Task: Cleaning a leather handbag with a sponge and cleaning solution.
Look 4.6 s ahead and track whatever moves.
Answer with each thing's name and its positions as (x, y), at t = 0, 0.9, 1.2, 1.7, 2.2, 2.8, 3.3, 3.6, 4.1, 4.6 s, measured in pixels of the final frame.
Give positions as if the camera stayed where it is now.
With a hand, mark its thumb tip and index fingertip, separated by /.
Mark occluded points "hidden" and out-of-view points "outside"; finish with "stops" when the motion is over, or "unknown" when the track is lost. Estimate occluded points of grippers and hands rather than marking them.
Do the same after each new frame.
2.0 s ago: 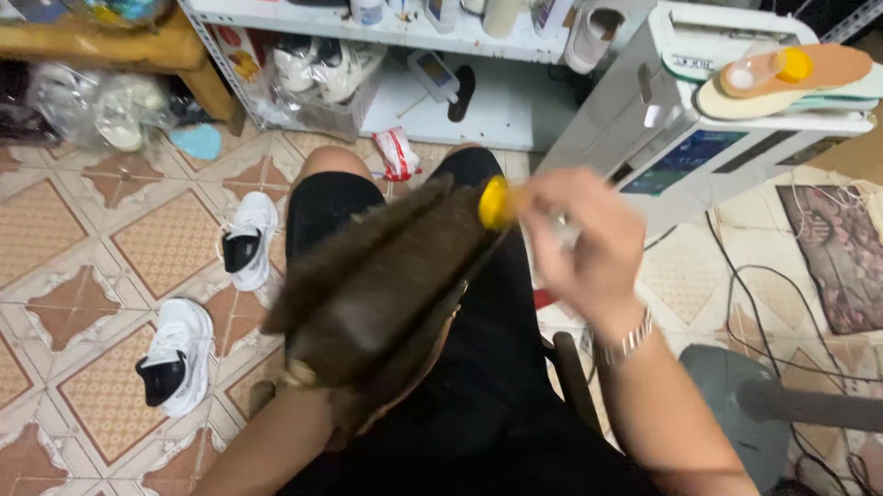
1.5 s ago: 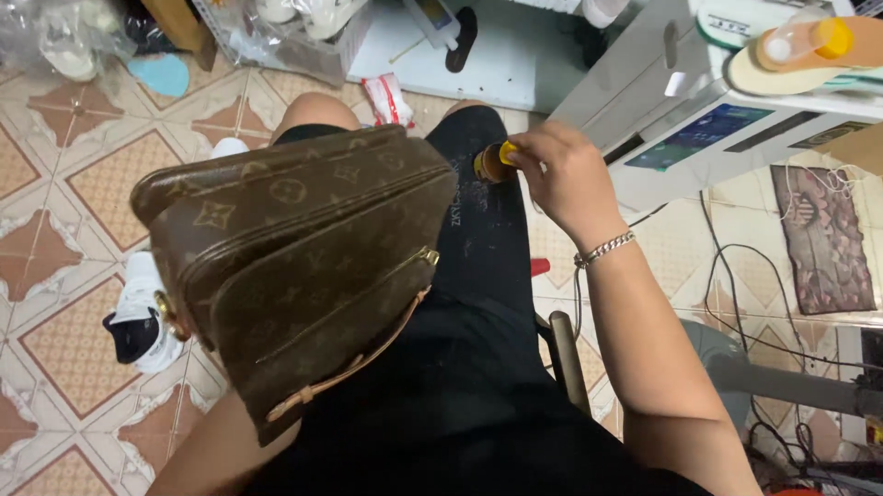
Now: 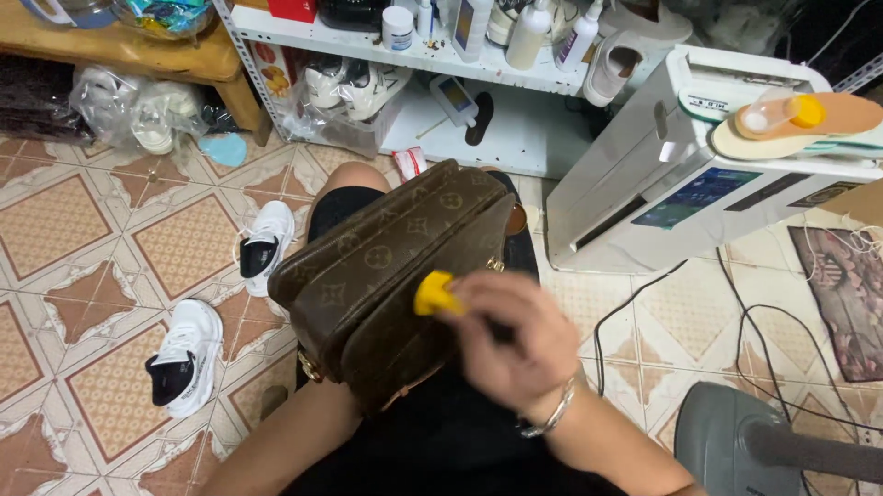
yellow-handled sponge applicator: (436, 295) (526, 241) (569, 219) (505, 259) (492, 283) (500, 273) (451, 319) (466, 297) (444, 344) (521, 265)
right hand: (479, 268)/(495, 261) (548, 257)/(546, 246) (581, 221)/(592, 212) (519, 256)/(519, 241) (517, 283)/(513, 276) (512, 270)/(513, 256) (485, 317)/(476, 328) (504, 299)/(495, 306) (479, 336)/(469, 347) (541, 262)/(541, 260)

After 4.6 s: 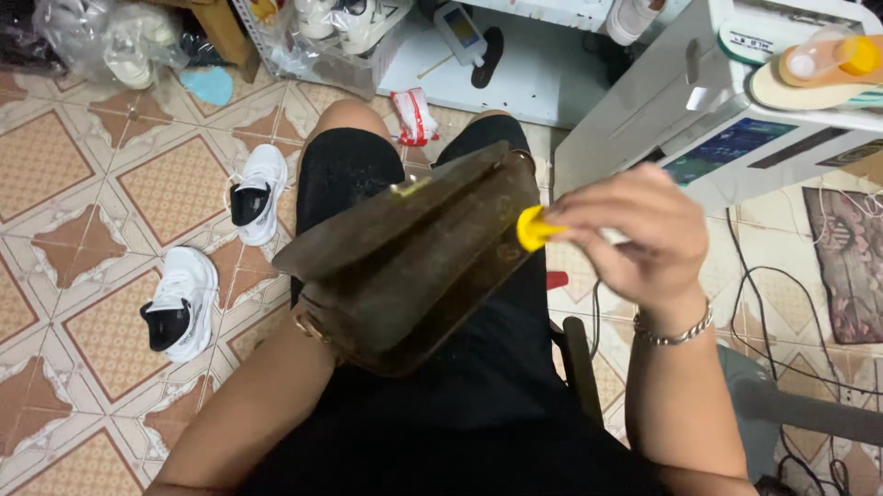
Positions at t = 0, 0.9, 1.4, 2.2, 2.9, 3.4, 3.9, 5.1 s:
brown monogram leather handbag: hidden hidden hidden (405, 251) (400, 245) (420, 247) (429, 241) (399, 193)
yellow-handled sponge applicator: (534, 227) (583, 201) (568, 168) (466, 192) (483, 162) (398, 250) (434, 206) (465, 241)
right hand: (557, 225)/(557, 223) (608, 193)/(618, 182) (600, 167)/(615, 139) (499, 196)/(499, 190) (500, 179)/(498, 175) (433, 240)/(431, 239) (451, 192)/(448, 193) (476, 238)/(482, 235)

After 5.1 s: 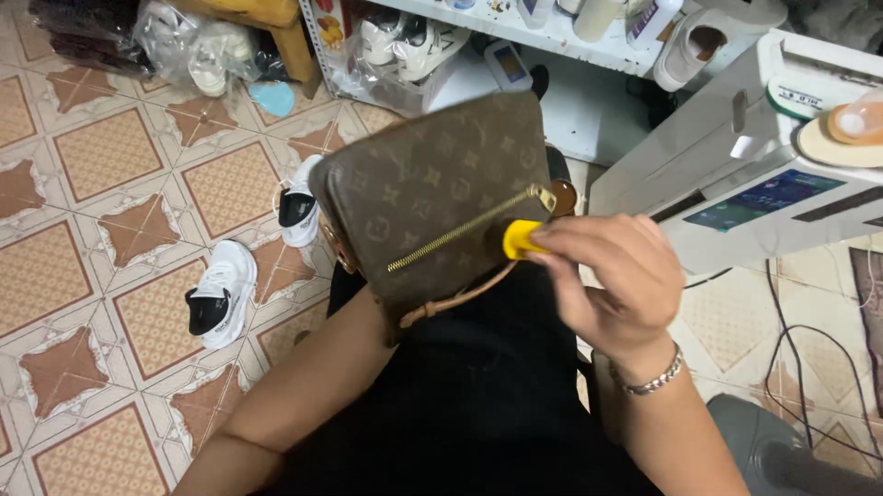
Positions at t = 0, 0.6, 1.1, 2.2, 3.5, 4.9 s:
brown monogram leather handbag: (441, 207) (447, 199) (461, 203) (428, 213) (396, 225) (397, 237)
yellow-handled sponge applicator: (520, 240) (426, 277) (435, 283) (471, 267) (569, 184) (559, 231)
left hand: (416, 255)/(435, 242) (420, 263)/(439, 249) (416, 266)/(436, 252) (427, 267)/(450, 254) (413, 281)/(440, 267) (418, 275)/(445, 260)
right hand: (530, 239)/(537, 235) (460, 280)/(449, 275) (480, 275)/(459, 281) (516, 262)/(493, 272) (578, 188)/(583, 180) (568, 237)/(580, 226)

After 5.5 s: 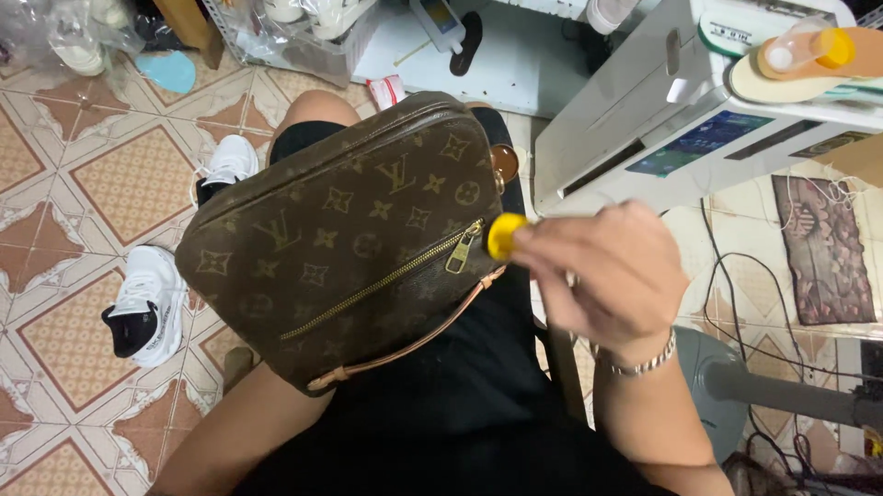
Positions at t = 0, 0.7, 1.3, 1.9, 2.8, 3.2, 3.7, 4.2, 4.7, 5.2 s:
brown monogram leather handbag: (345, 241) (336, 224) (346, 228) (359, 235) (401, 257) (422, 299) (421, 313) (424, 299) (419, 299) (408, 267)
yellow-handled sponge applicator: (505, 236) (535, 231) (482, 251) (474, 264) (635, 206) (581, 191) (576, 261) (594, 231) (588, 253) (659, 213)
left hand: (370, 265)/(399, 244) (365, 271)/(396, 249) (364, 276)/(395, 253) (359, 270)/(392, 247) (346, 266)/(399, 229) (374, 258)/(433, 247) (384, 262)/(432, 252) (372, 271)/(408, 251) (368, 267)/(403, 244) (345, 247)/(387, 223)
right hand: (515, 229)/(526, 225) (547, 226)/(558, 227) (514, 251)/(514, 251) (508, 254)/(497, 259) (662, 221)/(675, 207) (618, 184)/(632, 169) (630, 233)/(624, 227) (629, 224)/(640, 223) (628, 244)/(628, 250) (663, 225)/(677, 212)

